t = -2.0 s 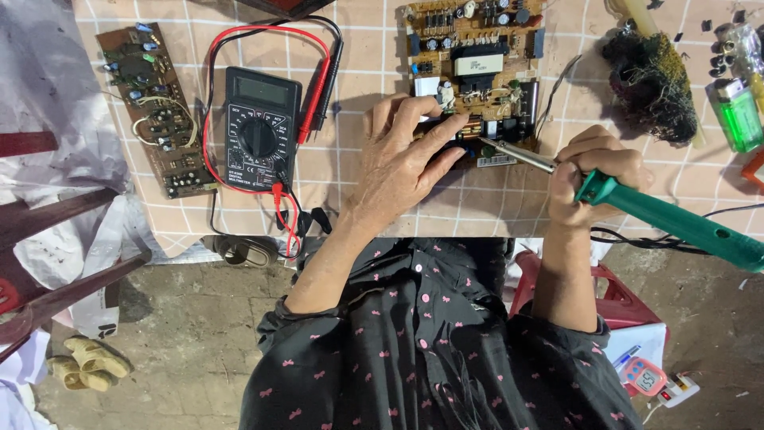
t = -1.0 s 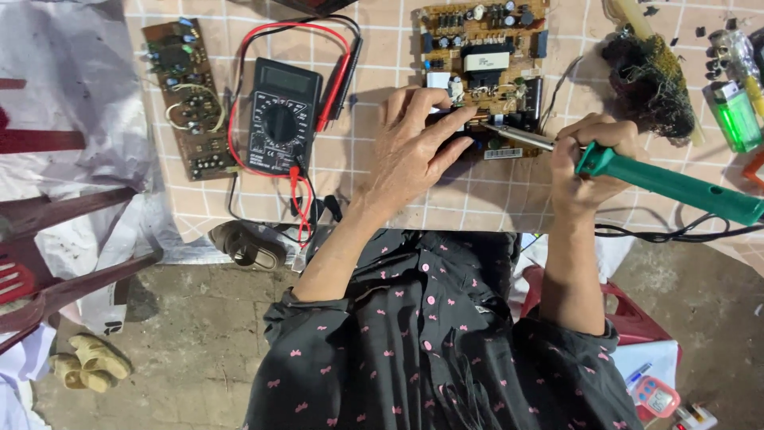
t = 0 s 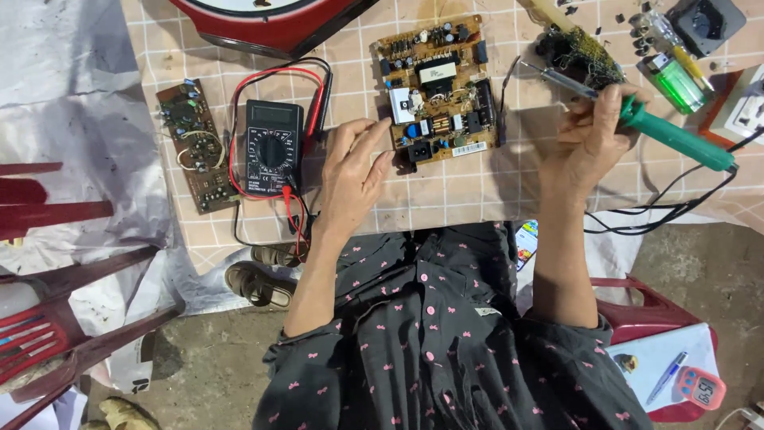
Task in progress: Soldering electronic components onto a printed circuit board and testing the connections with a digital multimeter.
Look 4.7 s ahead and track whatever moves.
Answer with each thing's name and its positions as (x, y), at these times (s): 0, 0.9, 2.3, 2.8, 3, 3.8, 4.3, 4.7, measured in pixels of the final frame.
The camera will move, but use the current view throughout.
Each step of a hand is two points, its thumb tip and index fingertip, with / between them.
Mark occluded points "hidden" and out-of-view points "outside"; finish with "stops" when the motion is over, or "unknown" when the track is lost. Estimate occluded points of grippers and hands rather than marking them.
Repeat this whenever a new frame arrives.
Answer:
green-handled soldering iron: (639, 118) (620, 100) (598, 101) (616, 103) (622, 108) (621, 106) (612, 108) (611, 107)
large green and tan circuit board: (436, 92) (434, 87) (445, 70) (428, 99) (433, 99) (434, 99) stops
left hand: (389, 152)/(385, 120) (456, 164)/(462, 111) (422, 137)/(409, 88) (363, 119)/(384, 118) (367, 118)/(387, 117) (375, 121)/(375, 125) (376, 103)/(374, 87) (389, 88)/(397, 78)
right hand: (612, 93)/(619, 89) (627, 89)/(599, 88) (581, 86)/(594, 70) (615, 91)/(618, 74) (630, 105)/(626, 74) (631, 101)/(615, 72) (622, 104)/(606, 78) (621, 105)/(604, 81)

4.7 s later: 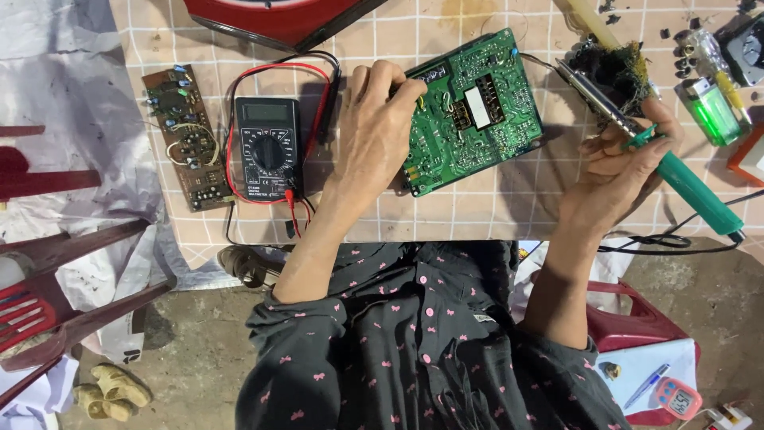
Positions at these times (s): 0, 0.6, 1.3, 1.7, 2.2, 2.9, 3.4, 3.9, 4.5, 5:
large green and tan circuit board: (461, 112) (461, 112) (461, 112) (461, 112) (461, 112) (461, 112) (461, 112) (461, 112) (459, 120) (449, 98)
left hand: (405, 97)/(416, 86) (405, 102)/(413, 95) (403, 106)/(409, 94) (405, 107)/(411, 90) (390, 118)/(405, 99) (405, 107)/(402, 102) (396, 106)/(416, 97) (413, 105)/(402, 107) (422, 102)/(426, 83) (404, 115)/(399, 112)

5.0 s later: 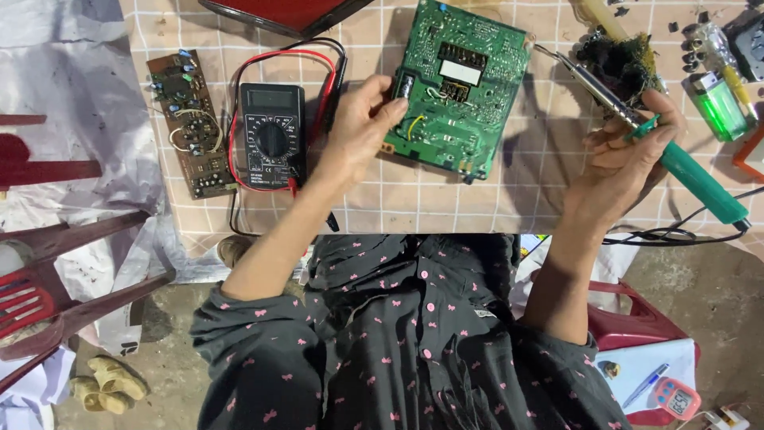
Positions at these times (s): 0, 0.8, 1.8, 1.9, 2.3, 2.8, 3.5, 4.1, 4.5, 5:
green-handled soldering iron: (653, 136) (648, 135) (644, 134) (644, 134) (645, 135) (643, 134) (587, 160) (541, 164) (537, 163) (530, 170)
left hand: (410, 104)/(406, 102) (383, 134)/(407, 129) (394, 121)/(398, 134) (392, 122)/(398, 135) (390, 120)/(399, 132) (391, 123)/(399, 137) (378, 129)/(400, 135) (387, 126)/(401, 133) stops
right hand: (671, 135)/(646, 105) (662, 135)/(645, 104) (659, 135)/(643, 103) (659, 135)/(643, 101) (659, 135)/(644, 103) (653, 134)/(641, 103) (578, 154)/(583, 136) (527, 172)/(524, 144) (521, 168)/(518, 142) (513, 175)/(522, 156)

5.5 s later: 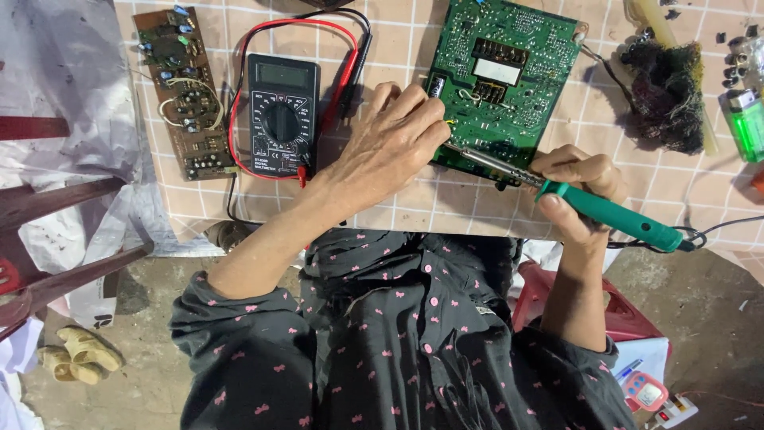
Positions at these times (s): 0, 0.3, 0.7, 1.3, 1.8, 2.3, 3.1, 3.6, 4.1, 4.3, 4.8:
green-handled soldering iron: (567, 193) (568, 194) (570, 188) (568, 193) (581, 176) (572, 179) stops
right hand: (545, 198)/(555, 177) (547, 195)/(556, 176) (553, 192)/(559, 172) (546, 196)/(561, 180) (570, 175)/(583, 160) (559, 180)/(566, 159) (563, 180)/(572, 163) stops

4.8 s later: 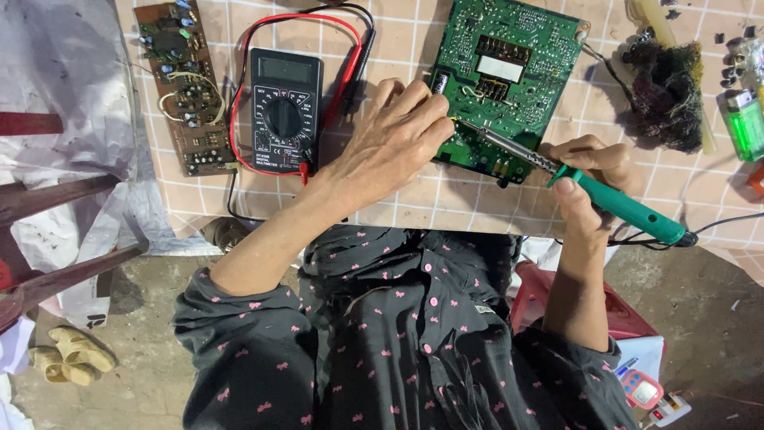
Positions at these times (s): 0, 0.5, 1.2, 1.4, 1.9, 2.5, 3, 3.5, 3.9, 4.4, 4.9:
green-handled soldering iron: (577, 179) (581, 172) (587, 166) (584, 166) (582, 168) (586, 183) (572, 183) stops
right hand: (564, 178)/(574, 162) (571, 174)/(579, 156) (587, 167)/(590, 151) (580, 167)/(588, 150) (578, 166)/(583, 153) (577, 177)/(582, 165) (562, 180)/(568, 169) stops

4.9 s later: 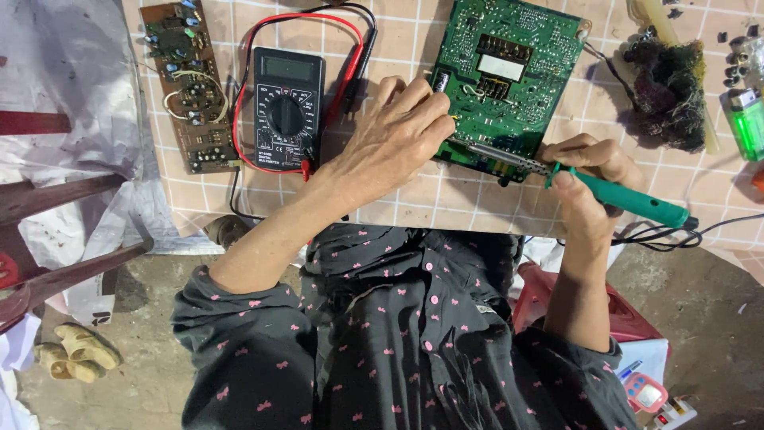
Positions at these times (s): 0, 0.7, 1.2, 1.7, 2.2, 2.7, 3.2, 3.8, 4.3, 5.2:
green-handled soldering iron: (572, 179) (577, 176) (575, 176) (570, 186) (575, 175) (574, 178) (628, 165) (646, 163) stops
left hand: (416, 113)/(431, 128) (412, 113)/(433, 125) (410, 116)/(433, 124) (412, 116)/(434, 123) (410, 119)/(436, 125) (411, 118)/(435, 126) (415, 119)/(443, 126) (445, 90)/(451, 97) (481, 83)/(474, 79) (472, 73)/(470, 80)
right hand: (561, 175)/(565, 165) (572, 175)/(571, 159) (570, 175)/(570, 160) (556, 185)/(562, 172) (571, 170)/(569, 159) (561, 175)/(563, 161) (635, 149)/(630, 152) (661, 146)/(648, 146) stops

